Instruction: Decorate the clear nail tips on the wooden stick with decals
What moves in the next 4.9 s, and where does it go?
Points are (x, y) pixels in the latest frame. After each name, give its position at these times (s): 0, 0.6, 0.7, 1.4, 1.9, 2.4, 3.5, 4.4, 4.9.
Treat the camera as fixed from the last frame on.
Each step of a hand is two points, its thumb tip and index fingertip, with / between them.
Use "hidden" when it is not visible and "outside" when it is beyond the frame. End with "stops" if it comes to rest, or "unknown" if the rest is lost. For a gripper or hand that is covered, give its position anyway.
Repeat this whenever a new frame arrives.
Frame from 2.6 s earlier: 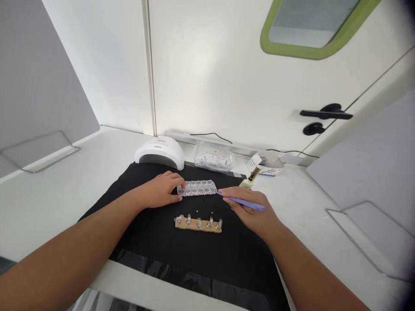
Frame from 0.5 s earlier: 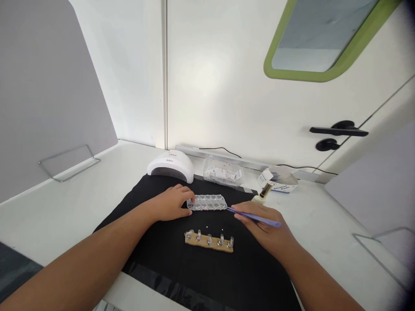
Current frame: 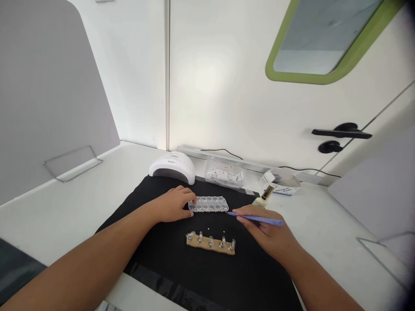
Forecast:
purple tweezers: (255, 218) (256, 220) (257, 220) (257, 220) (265, 226) (247, 224) (241, 223) stops
clear plastic compartment box: (208, 204) (209, 204) (209, 204) (209, 204) (215, 212) stops
right hand: (240, 215)/(234, 214) (240, 215)/(233, 212) (240, 215)/(233, 212) (240, 215)/(234, 213) (236, 217)/(236, 220) (230, 223)/(231, 228) (225, 223)/(226, 227) stops

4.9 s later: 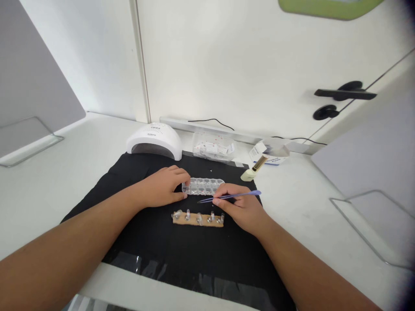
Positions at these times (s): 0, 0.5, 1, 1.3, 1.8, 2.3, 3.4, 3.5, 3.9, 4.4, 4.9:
purple tweezers: (230, 196) (230, 196) (230, 196) (231, 196) (230, 195) (230, 195) (233, 193) (236, 191) (241, 195) (241, 198) (239, 197)
tiny rhinestone decal: hidden (198, 203) (199, 203) (198, 202) (198, 201) (198, 201) (200, 200) (202, 199) (202, 208) (208, 214) hidden
left hand: (185, 195)/(187, 189) (185, 195)/(187, 189) (185, 195)/(187, 189) (185, 194)/(187, 189) (185, 195)/(187, 189) (185, 195)/(187, 189) (185, 195)/(187, 189) (185, 194)/(187, 189) (183, 195)/(187, 189) (189, 210)/(197, 204) (184, 217)/(198, 224)
right hand: (213, 198)/(213, 202) (213, 197)/(215, 201) (213, 197)/(214, 201) (214, 196)/(215, 201) (214, 197)/(215, 200) (214, 197)/(215, 201) (217, 193)/(218, 197) (219, 193)/(220, 195) (224, 197)/(228, 199) (221, 204)/(223, 206) (220, 203)/(223, 204)

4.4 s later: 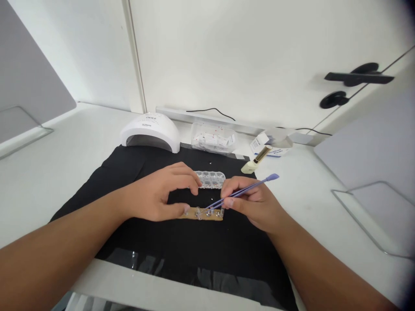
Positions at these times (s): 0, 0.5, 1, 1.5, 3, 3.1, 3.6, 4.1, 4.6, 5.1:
purple tweezers: (242, 192) (239, 191) (238, 190) (238, 189) (237, 190) (237, 190) (239, 188) (243, 183) (245, 180) (245, 180)
left hand: (186, 205)/(195, 199) (181, 212)/(196, 219) (181, 211)/(195, 219) (182, 211)/(197, 217) stops
right hand: (221, 198)/(223, 200) (219, 197)/(223, 198) (219, 197)/(223, 197) (219, 195)/(223, 196) (219, 197)/(223, 195) (218, 197)/(222, 194) (222, 194)/(226, 192) (227, 185)/(232, 186) (229, 181)/(233, 182) (229, 180)/(233, 182)

